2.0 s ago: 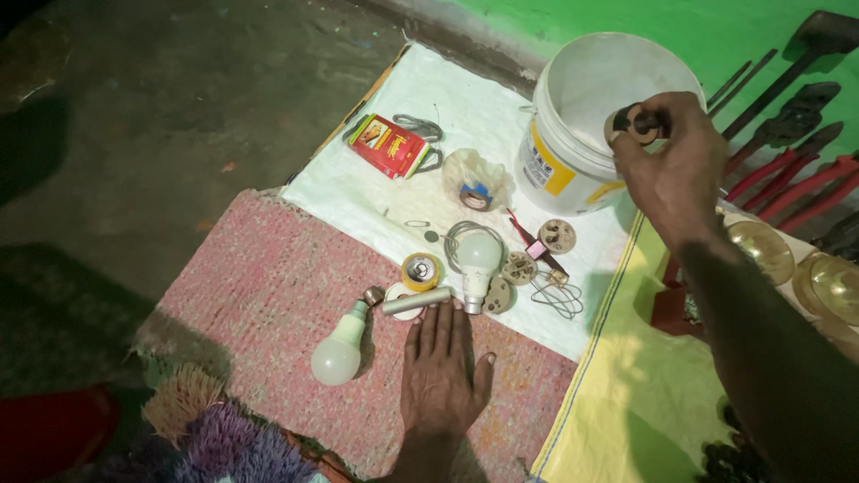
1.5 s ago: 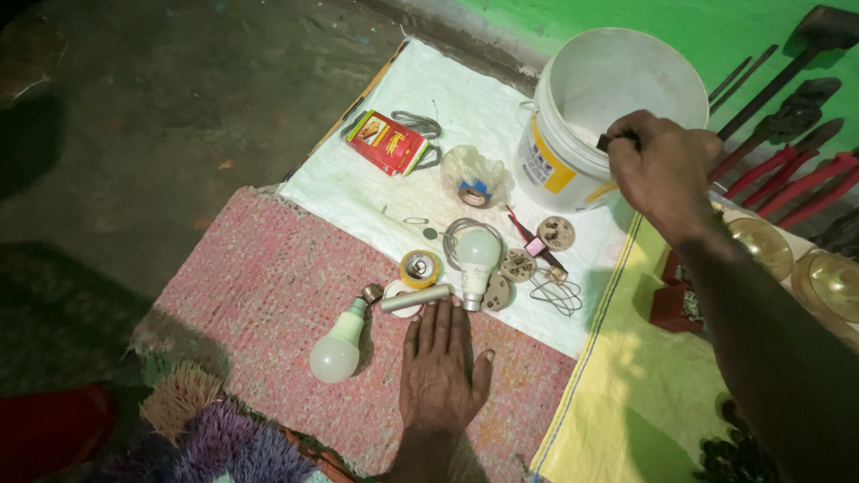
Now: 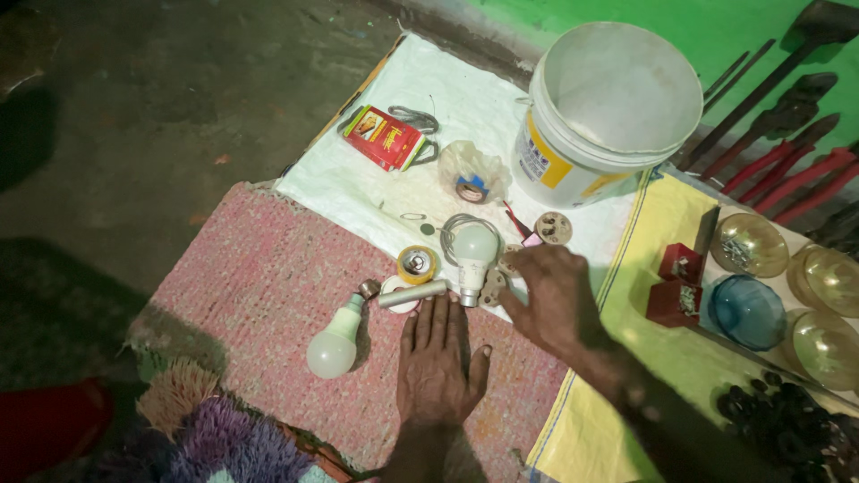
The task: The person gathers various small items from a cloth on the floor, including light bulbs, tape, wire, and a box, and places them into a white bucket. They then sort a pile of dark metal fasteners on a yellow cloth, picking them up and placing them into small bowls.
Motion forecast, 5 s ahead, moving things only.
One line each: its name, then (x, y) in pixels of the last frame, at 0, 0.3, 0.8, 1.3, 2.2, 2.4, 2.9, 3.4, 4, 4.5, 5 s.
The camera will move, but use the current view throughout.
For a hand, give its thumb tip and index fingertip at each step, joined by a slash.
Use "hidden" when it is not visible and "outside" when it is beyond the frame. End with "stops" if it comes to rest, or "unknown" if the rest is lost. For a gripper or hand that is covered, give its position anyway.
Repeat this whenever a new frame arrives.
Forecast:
round beige socket plate: (491, 286) (489, 289) (503, 284) (570, 204) hidden hidden hidden hidden hidden hidden hidden
round beige socket plate: (509, 258) (509, 258) (509, 258) (509, 258) (509, 258) (509, 258) (509, 258) (509, 258) (513, 260) (517, 261) (593, 171)
right hand: (506, 290)/(508, 255) (488, 312)/(492, 265) (500, 308)/(507, 260) (550, 232)/(580, 180) (603, 124)/(604, 123) (606, 123)/(605, 127) (600, 136)/(600, 131) (538, 253)/(531, 221) (514, 282)/(502, 246) (518, 282)/(514, 236) (586, 196)/(605, 144)

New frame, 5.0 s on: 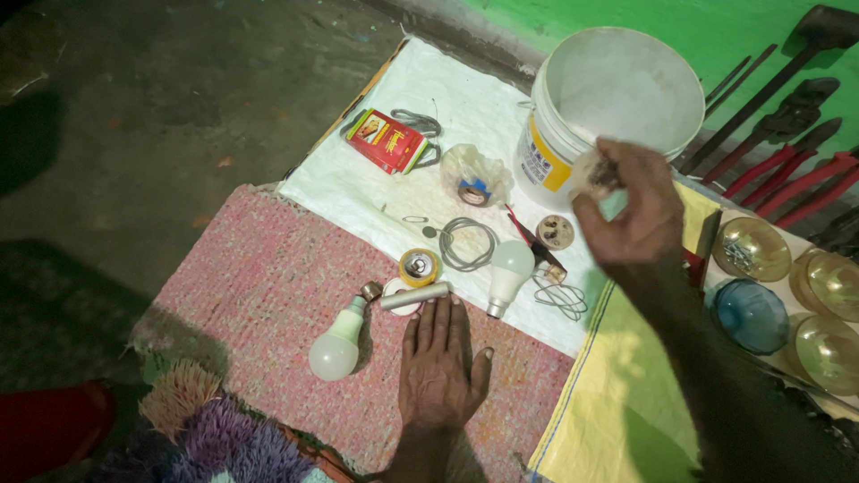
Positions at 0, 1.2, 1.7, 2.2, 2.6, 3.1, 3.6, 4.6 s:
round beige socket with holes: (554, 232) (554, 232) (554, 232) (552, 231) (552, 230) (563, 241) (590, 220) (618, 139)
right hand: (585, 199)/(604, 148) (606, 143)/(597, 152) (581, 227)/(582, 215) (560, 254)/(563, 220) (555, 251)/(556, 213) (561, 255)/(568, 228) (592, 241)/(601, 204) (620, 144)/(627, 124)

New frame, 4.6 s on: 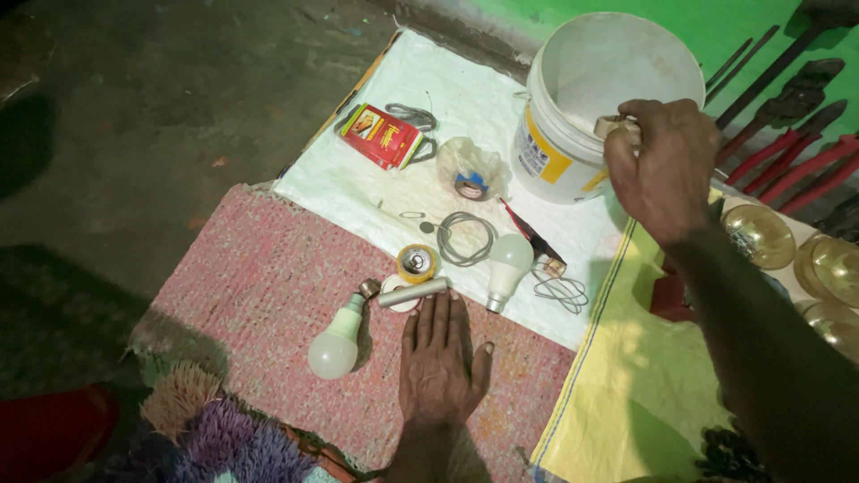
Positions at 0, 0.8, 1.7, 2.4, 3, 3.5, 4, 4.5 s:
white LED light bulb: (507, 267) (507, 267) (505, 262) (435, 230) (375, 238) (376, 230) stops
silver metal tube: (413, 291) (413, 291) (413, 291) (413, 291) (413, 291) (413, 291) (432, 267) (434, 265)
right hand: (619, 135)/(627, 114) (606, 178)/(613, 158) (491, 314)/(484, 284) (454, 277)/(434, 258) (396, 288)/(379, 270) (380, 313)/(355, 282) (378, 302)/(367, 284) (415, 306)/(398, 282)

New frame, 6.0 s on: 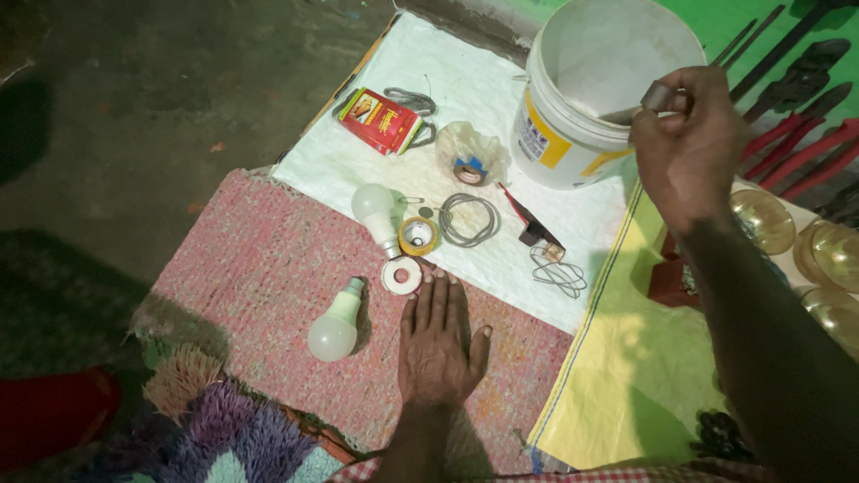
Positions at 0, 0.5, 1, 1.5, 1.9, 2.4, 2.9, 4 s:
small translucent copper component: (552, 252) (552, 252) (552, 252) (552, 252) (554, 254) (568, 236) (634, 134) (630, 117)
right hand: (658, 116)/(664, 94) (646, 124)/(662, 83) (651, 142)/(676, 96) (568, 239)/(559, 230) (566, 259)/(547, 243) (567, 248)/(566, 227) (629, 151)/(631, 138) (639, 116)/(656, 96)

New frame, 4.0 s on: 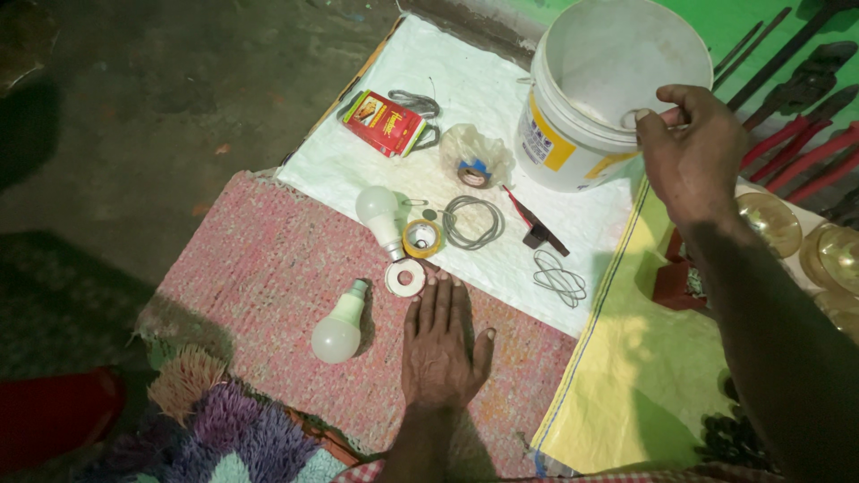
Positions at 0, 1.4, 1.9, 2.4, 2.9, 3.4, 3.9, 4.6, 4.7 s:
small pink and black block: (534, 239) (534, 239) (534, 239) (534, 239) (531, 238) (531, 236) (580, 198) (603, 122) (603, 122)
right hand: (645, 118)/(662, 97) (609, 159)/(627, 122) (612, 168)/(633, 139) (622, 180)/(638, 142) (538, 250)/(543, 238) (537, 242)/(538, 240) (581, 204)/(586, 197) (655, 127)/(659, 120) (655, 129)/(658, 122)

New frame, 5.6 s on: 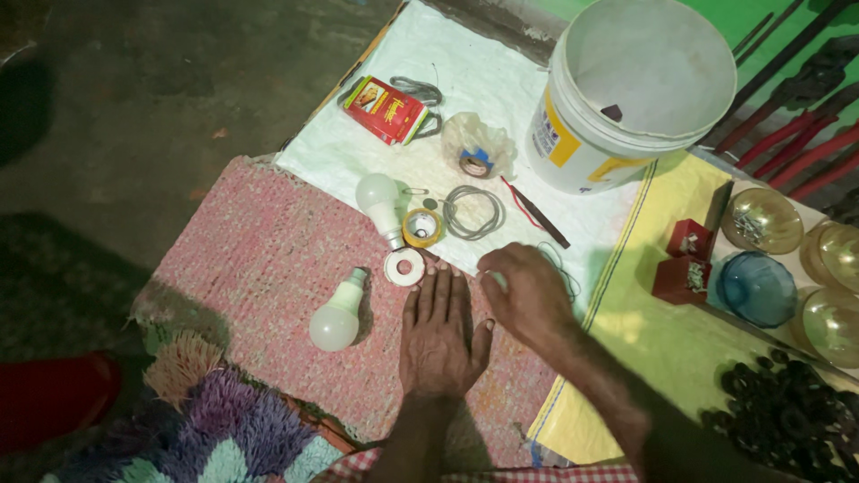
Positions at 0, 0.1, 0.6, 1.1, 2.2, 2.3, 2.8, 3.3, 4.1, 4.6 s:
white tape ring: (404, 267) (404, 267) (400, 265) (396, 260) (605, 129) (633, 109) (639, 119) hidden hidden hidden
right hand: (487, 276)/(484, 268) (466, 286)/(462, 279) (400, 290)/(410, 259) (405, 280)/(405, 271) (631, 148)/(629, 143) (656, 128)/(650, 124) (669, 124)/(660, 118) (647, 150)/(646, 133) (444, 264)/(442, 255) (430, 256)/(437, 248)

